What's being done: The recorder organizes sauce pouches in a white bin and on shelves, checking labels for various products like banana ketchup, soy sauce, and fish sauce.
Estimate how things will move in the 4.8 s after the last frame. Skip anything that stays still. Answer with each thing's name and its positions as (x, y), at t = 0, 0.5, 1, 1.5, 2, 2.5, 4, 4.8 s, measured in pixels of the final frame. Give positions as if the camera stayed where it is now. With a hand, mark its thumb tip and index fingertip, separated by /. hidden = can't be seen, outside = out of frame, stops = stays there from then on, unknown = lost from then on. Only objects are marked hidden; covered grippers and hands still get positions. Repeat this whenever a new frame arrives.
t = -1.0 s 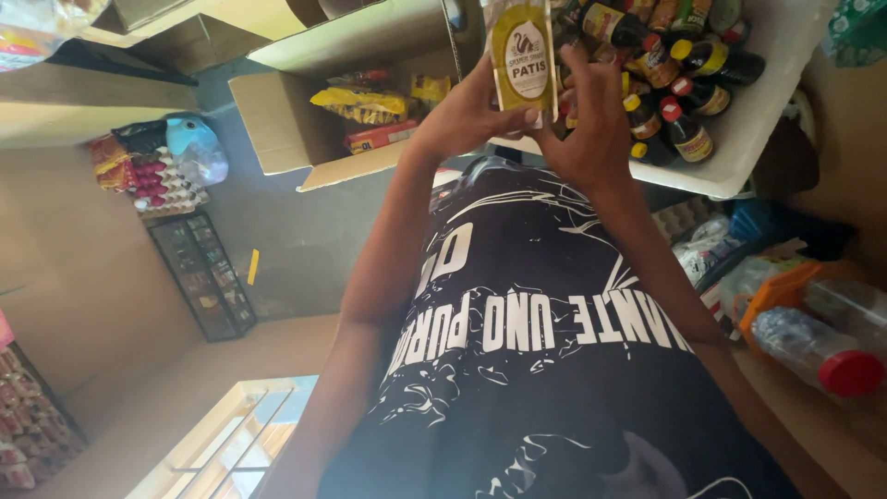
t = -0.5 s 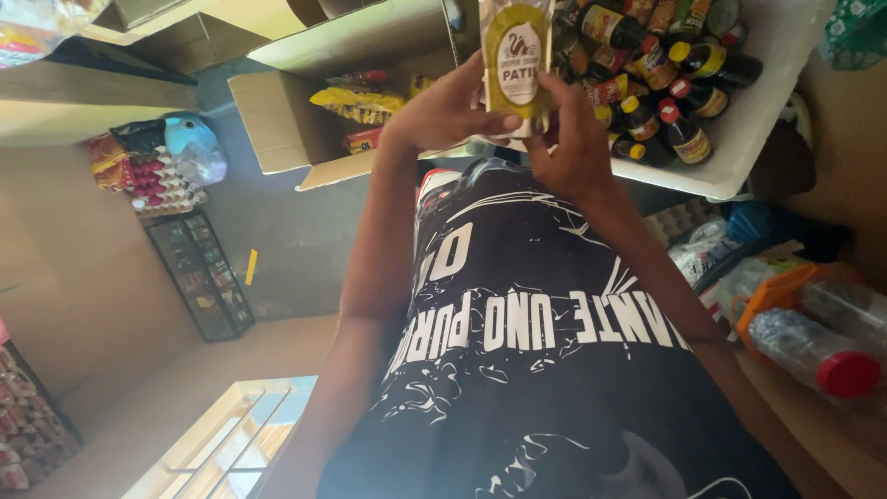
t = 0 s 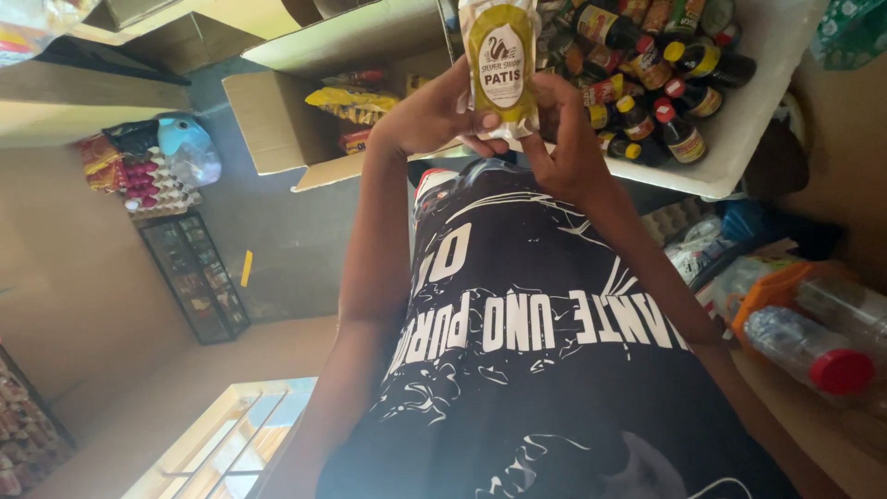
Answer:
yellow patis fish sauce pouch: (502, 64) (510, 83) (525, 85) (532, 115) (532, 130) (510, 93) (500, 73) (508, 71)
left hand: (494, 119)/(501, 52) (493, 131)/(503, 75) (492, 101)/(503, 84) (510, 107)/(512, 115) (521, 82)/(537, 74) (481, 50)/(500, 44) (499, 52)/(484, 27) (487, 51)/(477, 8)
right hand: (521, 132)/(537, 78) (531, 103)/(532, 92) (549, 103)/(548, 94) (579, 79)/(568, 78) (577, 81)/(567, 75) (533, 120)/(523, 117) (561, 91)/(503, 97) (534, 106)/(508, 108)

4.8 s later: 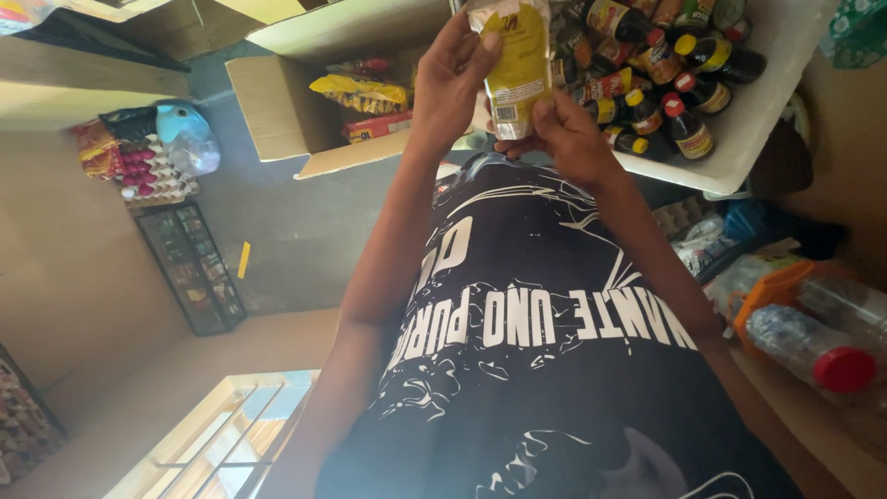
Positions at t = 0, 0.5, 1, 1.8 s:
left hand: (495, 43)/outside (482, 38)/(483, 3) (478, 32)/(489, 21) (473, 38)/(470, 0)

